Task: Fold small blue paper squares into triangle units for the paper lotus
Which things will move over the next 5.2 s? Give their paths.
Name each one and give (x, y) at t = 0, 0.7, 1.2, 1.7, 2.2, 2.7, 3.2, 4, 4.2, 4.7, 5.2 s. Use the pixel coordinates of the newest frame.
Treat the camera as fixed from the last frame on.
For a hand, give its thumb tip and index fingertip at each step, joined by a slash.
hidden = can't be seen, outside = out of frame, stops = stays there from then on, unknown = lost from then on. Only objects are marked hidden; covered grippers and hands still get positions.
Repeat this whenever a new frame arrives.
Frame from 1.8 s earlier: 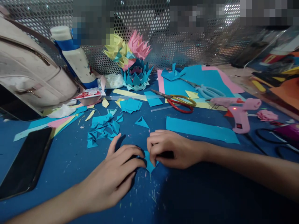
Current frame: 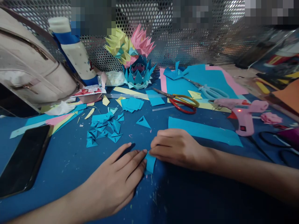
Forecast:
small folded blue paper square: (150, 163) (150, 162) (149, 165) (152, 173) (152, 176) (151, 176) (153, 176) (157, 167) stops
left hand: (139, 182)/(148, 164) (138, 182)/(148, 164) (137, 182)/(146, 173) (140, 191)/(149, 177) (140, 181)/(150, 169) (139, 189)/(148, 173) (140, 192)/(153, 174) (140, 189)/(153, 170) (141, 189)/(153, 169) stops
right hand: (153, 155)/(153, 154) (149, 154)/(152, 150) (150, 153)/(151, 154) (151, 159)/(151, 160) (150, 165)/(152, 162) (155, 167)/(158, 170) (155, 173)/(162, 167) (157, 150)/(156, 152) (155, 151)/(155, 154) (155, 152)/(158, 154) (160, 159)/(164, 157)

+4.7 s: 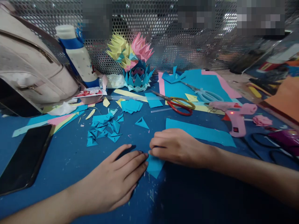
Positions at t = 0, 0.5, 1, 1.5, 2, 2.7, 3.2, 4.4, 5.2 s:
small folded blue paper square: (155, 166) (154, 165) (154, 166) (154, 167) (153, 167) (152, 169) (152, 171) (149, 173) (148, 171)
left hand: (138, 183)/(149, 166) (138, 186)/(150, 166) (138, 183)/(150, 167) (138, 183)/(149, 167) (138, 185)/(149, 166) (139, 187)/(151, 168) (137, 189)/(153, 172) (142, 189)/(157, 178) (142, 187)/(156, 176)
right hand: (153, 151)/(156, 153) (157, 157)/(162, 156) (152, 154)/(153, 151) (151, 156)/(155, 157) (155, 153)/(159, 160) (159, 157)/(150, 160) (156, 165)/(153, 164) (154, 168)/(155, 167) (153, 165)/(153, 164)

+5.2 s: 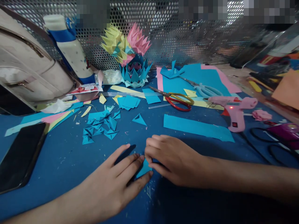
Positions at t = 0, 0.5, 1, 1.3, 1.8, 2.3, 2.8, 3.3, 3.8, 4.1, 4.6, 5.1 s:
left hand: (138, 184)/(153, 173) (137, 183)/(152, 170) (137, 181)/(152, 173) (134, 182)/(151, 174) (134, 182)/(152, 175) (134, 182)/(147, 171) (133, 181)/(146, 173) (134, 180)/(146, 172) (136, 184)/(147, 173) (142, 194)/(150, 173) (157, 191)/(156, 186) (131, 164)/(141, 174)
right hand: (150, 161)/(150, 161) (151, 162)/(150, 162) (152, 162)/(150, 163) (154, 165)/(154, 167) (159, 170)/(168, 168) (152, 167)/(150, 164) (147, 166)/(148, 161) (149, 170)/(149, 165) (154, 164)/(152, 160) (154, 168)/(151, 161) (148, 149)/(147, 150) (149, 151)/(152, 158)

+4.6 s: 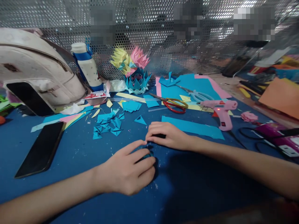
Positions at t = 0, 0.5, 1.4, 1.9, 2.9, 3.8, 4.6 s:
left hand: (154, 169)/(154, 168) (134, 153)/(142, 161) (147, 190)/(155, 175) (152, 189)/(155, 172) (147, 182)/(157, 169) (150, 198)/(155, 167) (148, 195)/(151, 161)
right hand: (148, 140)/(147, 143) (148, 142)/(151, 150) (148, 144)/(154, 144) (146, 142)/(148, 143) (150, 143)/(146, 146) (145, 148)/(149, 145) (156, 154)/(150, 150)

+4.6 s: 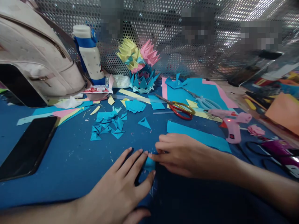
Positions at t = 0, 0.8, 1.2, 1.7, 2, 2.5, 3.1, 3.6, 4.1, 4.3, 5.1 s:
left hand: (150, 214)/(155, 173) (152, 202)/(154, 172) (144, 165)/(147, 162) (143, 165)/(148, 165) (142, 165)/(148, 165) (140, 164)/(148, 164) (146, 174)/(152, 162) (148, 175)/(151, 154) (141, 165)/(150, 152) stops
right hand: (161, 165)/(155, 159) (159, 164)/(167, 164) (157, 162)/(164, 164) (157, 163)/(151, 158) (156, 173)/(152, 162) (157, 155)/(155, 155) (158, 157)/(156, 151) (159, 153)/(159, 153) (159, 152)/(159, 152) (157, 151)/(158, 152) (158, 151)/(162, 156)

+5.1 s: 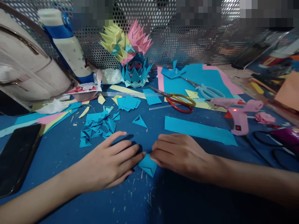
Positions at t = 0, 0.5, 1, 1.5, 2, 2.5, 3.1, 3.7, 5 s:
right hand: (154, 154)/(159, 158) (157, 162)/(158, 161) (160, 164)/(158, 163) (161, 167)/(160, 164) (153, 159)/(153, 150) (155, 153)/(154, 153) (152, 155)/(158, 158) (165, 165)/(169, 166) (156, 167)/(159, 168)

